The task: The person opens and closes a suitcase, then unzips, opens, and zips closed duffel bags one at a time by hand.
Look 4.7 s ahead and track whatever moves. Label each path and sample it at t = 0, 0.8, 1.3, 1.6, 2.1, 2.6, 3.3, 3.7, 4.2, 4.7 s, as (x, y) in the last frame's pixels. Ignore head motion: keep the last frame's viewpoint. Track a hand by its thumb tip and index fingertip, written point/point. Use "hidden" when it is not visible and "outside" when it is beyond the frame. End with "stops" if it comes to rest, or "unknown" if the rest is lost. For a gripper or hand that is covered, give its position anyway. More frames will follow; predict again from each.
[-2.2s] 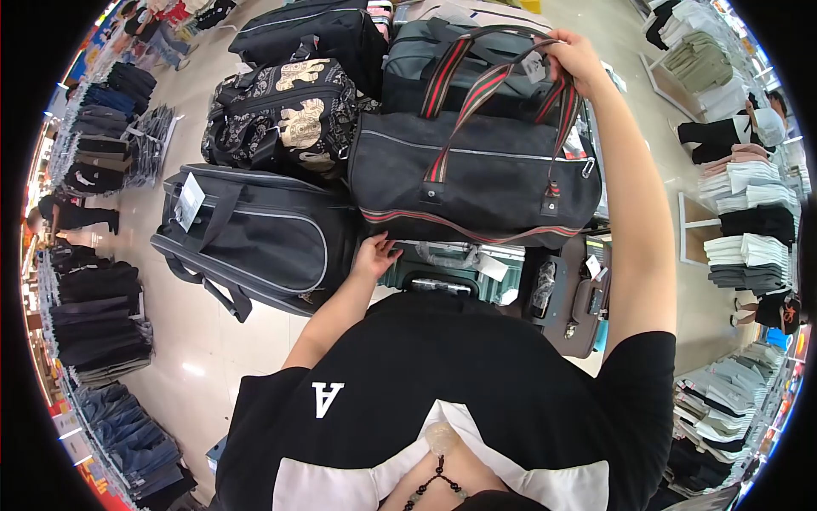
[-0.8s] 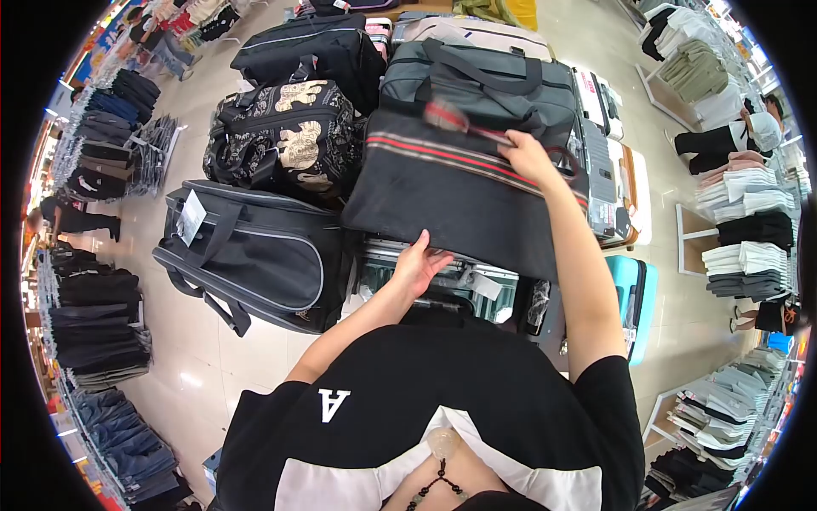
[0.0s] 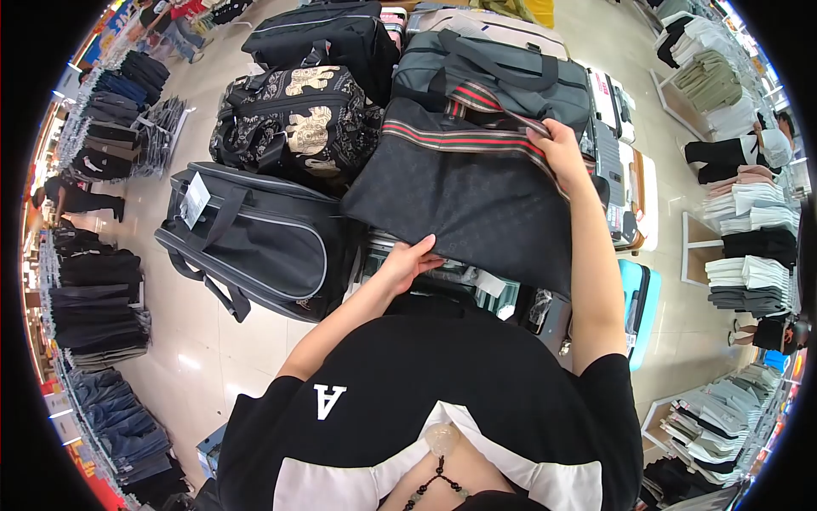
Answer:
black duffel bag with red-striped handles: (462, 192) (467, 200) (487, 204) (454, 172) (476, 205) (462, 284) (428, 404) (444, 391) (399, 444) (241, 472)
left hand: (431, 236)/(438, 238) (442, 287)/(435, 261) (427, 278)/(427, 264) (410, 244)/(413, 239) (390, 190)/(403, 199) (415, 279)/(450, 289) (366, 378)/(406, 384) (373, 354)/(414, 366) (346, 379)/(370, 386) (218, 384)/(227, 370)
right hand: (527, 130)/(531, 138) (645, 151)/(649, 163) (715, 195)/(701, 208) (711, 160)/(704, 183) (650, 70)/(669, 102) (713, 84)/(714, 138) (657, 302)/(635, 275) (552, 402)/(585, 337) outside outside

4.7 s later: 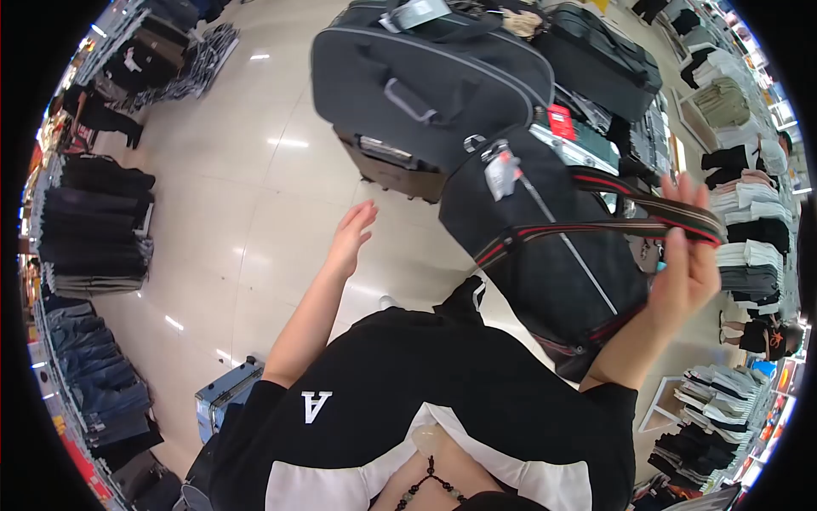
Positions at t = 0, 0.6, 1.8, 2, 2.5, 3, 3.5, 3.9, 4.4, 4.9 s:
black duffel bag with red-striped handles: (543, 243) (354, 298) (195, 57) (220, 17) outside outside outside outside outside outside
left hand: (367, 208)/(372, 202) (377, 287)/(363, 211) (180, 54)/(185, 49) (199, 25)/(198, 29) outside outside outside outside outside outside
right hand: (680, 232)/(700, 190) (350, 273)/(337, 217) (205, 33)/(212, 38) (221, 17)/(228, 15) outside outside (341, 2)/(342, 7) (327, 11)/(324, 16) outside/(328, 4) outside/(323, 4)

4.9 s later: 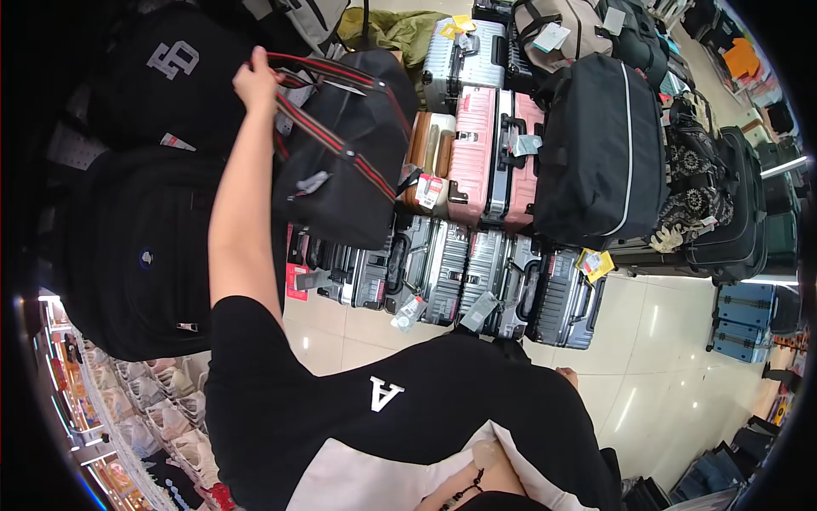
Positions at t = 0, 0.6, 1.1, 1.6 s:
black duffel bag with red-striped handles: (347, 148) (374, 154) (355, 210) (336, 303)
left hand: (260, 44)/(268, 62) (259, 57)/(273, 73) (255, 134)/(270, 148) (271, 268)/(277, 262)
right hand: (556, 368)/(558, 371) (550, 337)/(552, 340) (550, 341)/(552, 344) (483, 285)/(492, 267)

